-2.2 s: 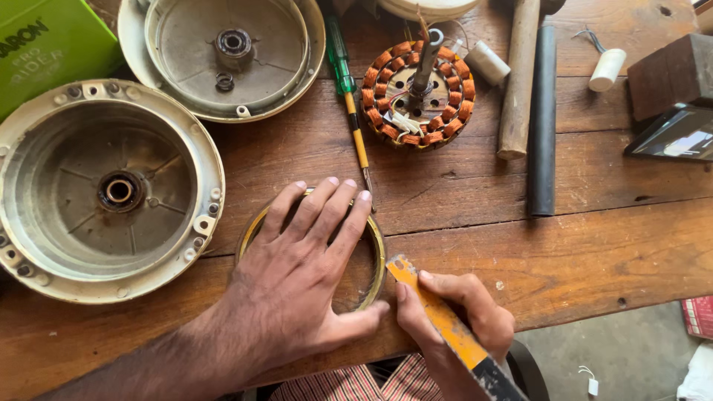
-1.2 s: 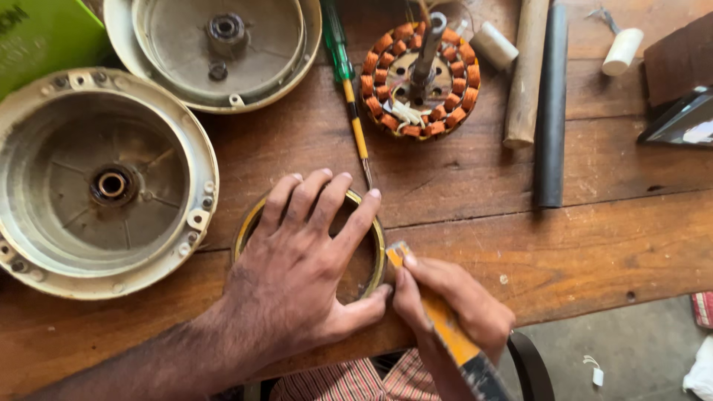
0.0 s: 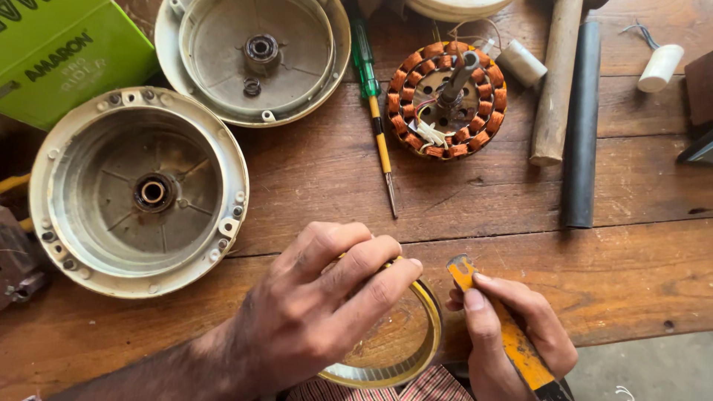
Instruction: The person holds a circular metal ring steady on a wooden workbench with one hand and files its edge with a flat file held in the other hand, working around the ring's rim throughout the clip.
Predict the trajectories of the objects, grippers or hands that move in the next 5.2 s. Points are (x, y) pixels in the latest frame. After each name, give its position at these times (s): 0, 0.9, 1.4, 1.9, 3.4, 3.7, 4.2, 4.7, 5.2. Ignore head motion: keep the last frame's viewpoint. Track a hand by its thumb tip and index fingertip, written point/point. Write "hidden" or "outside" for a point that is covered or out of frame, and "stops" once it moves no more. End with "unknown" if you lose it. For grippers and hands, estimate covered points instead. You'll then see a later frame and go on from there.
metal rotor ring: (370, 317) (341, 295) (341, 279) (341, 278) (371, 310) (381, 265) (379, 251) (384, 252) (356, 293)
orange and black hacksaw blade: (544, 385) (543, 386) (528, 358) (520, 347) (573, 353) (580, 369) (577, 367) (568, 365) (563, 366)
left hand: (383, 299)/(411, 258) (356, 237)/(362, 192) (339, 221)/(362, 194) (347, 231)/(370, 199) (377, 388)/(387, 359) (342, 213)/(351, 238) (337, 208)/(337, 187) (412, 332)/(429, 225) (389, 382)/(412, 254)
right hand: (477, 296)/(484, 281) (478, 296)/(485, 281) (451, 278)/(460, 253) (443, 265)/(448, 246) (513, 261)/(520, 242) (531, 271)/(541, 251) (522, 272)/(535, 256) (510, 270)/(523, 255) (502, 271)/(513, 255)

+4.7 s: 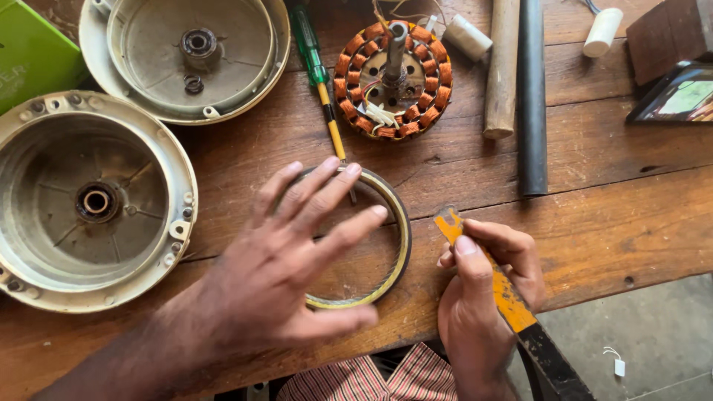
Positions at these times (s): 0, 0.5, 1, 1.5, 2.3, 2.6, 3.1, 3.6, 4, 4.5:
metal rotor ring: (338, 237) (316, 282) (284, 243) (283, 244) (277, 213) (276, 206) stops
orange and black hacksaw blade: (527, 329) (523, 330) (445, 346) (434, 352) (435, 295) (430, 289) (435, 285) (431, 287) (433, 279) (436, 285)
left hand: (373, 314)/(379, 206) (358, 367)/(366, 236) (357, 306)/(346, 193) (366, 291)/(331, 185) (361, 252)/(323, 155) (354, 246)/(320, 149) stops
right hand: (468, 243)/(479, 227) (460, 245)/(469, 227) (391, 275)/(404, 234) (381, 279)/(381, 248) (374, 242)/(371, 206) (372, 237)/(369, 206) (376, 233)/(373, 203) (374, 229)/(371, 197) (374, 229)/(370, 199) (381, 230)/(377, 198)

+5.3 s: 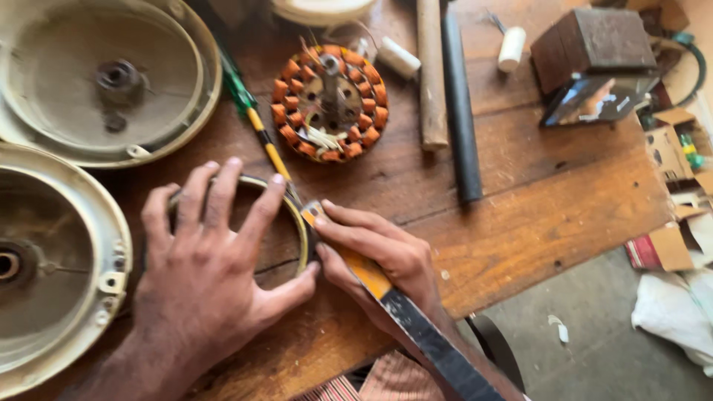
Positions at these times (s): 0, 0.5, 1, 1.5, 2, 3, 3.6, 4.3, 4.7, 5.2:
orange and black hacksaw blade: (388, 295) (392, 296) (387, 300) (393, 302) (431, 269) (396, 297) (391, 287) (393, 293) (385, 290) (387, 294)
right hand: (328, 256)/(323, 224) (329, 256)/(327, 227) (328, 258)/(324, 229) (329, 258)/(323, 227) (363, 228)/(360, 195) (329, 246)/(335, 223) (328, 248)/(330, 229) (329, 244)/(333, 227) (322, 252)/(326, 230) (324, 249)/(328, 228)

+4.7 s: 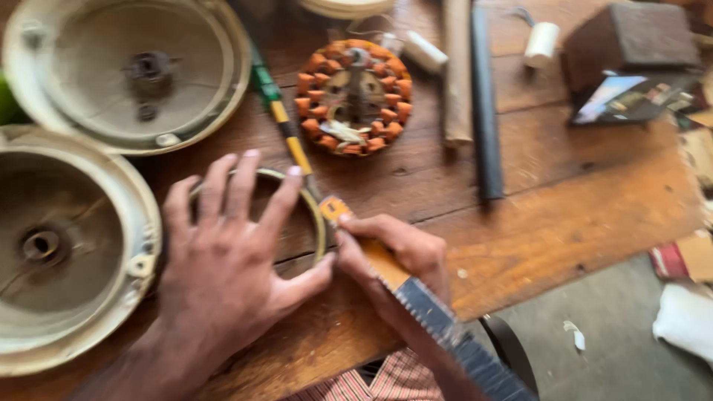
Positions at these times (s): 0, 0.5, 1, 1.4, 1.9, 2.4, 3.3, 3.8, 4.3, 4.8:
right hand: (342, 244)/(347, 223) (344, 242)/(348, 221) (346, 240)/(348, 223) (342, 235)/(342, 216) (341, 237)/(342, 221) (344, 235)/(346, 218) (352, 236)/(354, 208) (351, 235)/(353, 202) stops

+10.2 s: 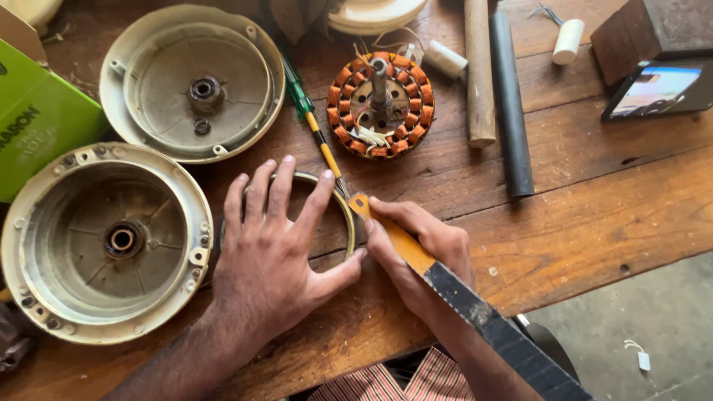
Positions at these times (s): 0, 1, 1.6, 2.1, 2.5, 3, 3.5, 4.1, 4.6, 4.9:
orange and black hacksaw blade: (430, 268) (429, 253) (432, 262) (430, 254) (430, 261) (431, 255) (432, 257) (429, 261) (420, 271) (428, 267)

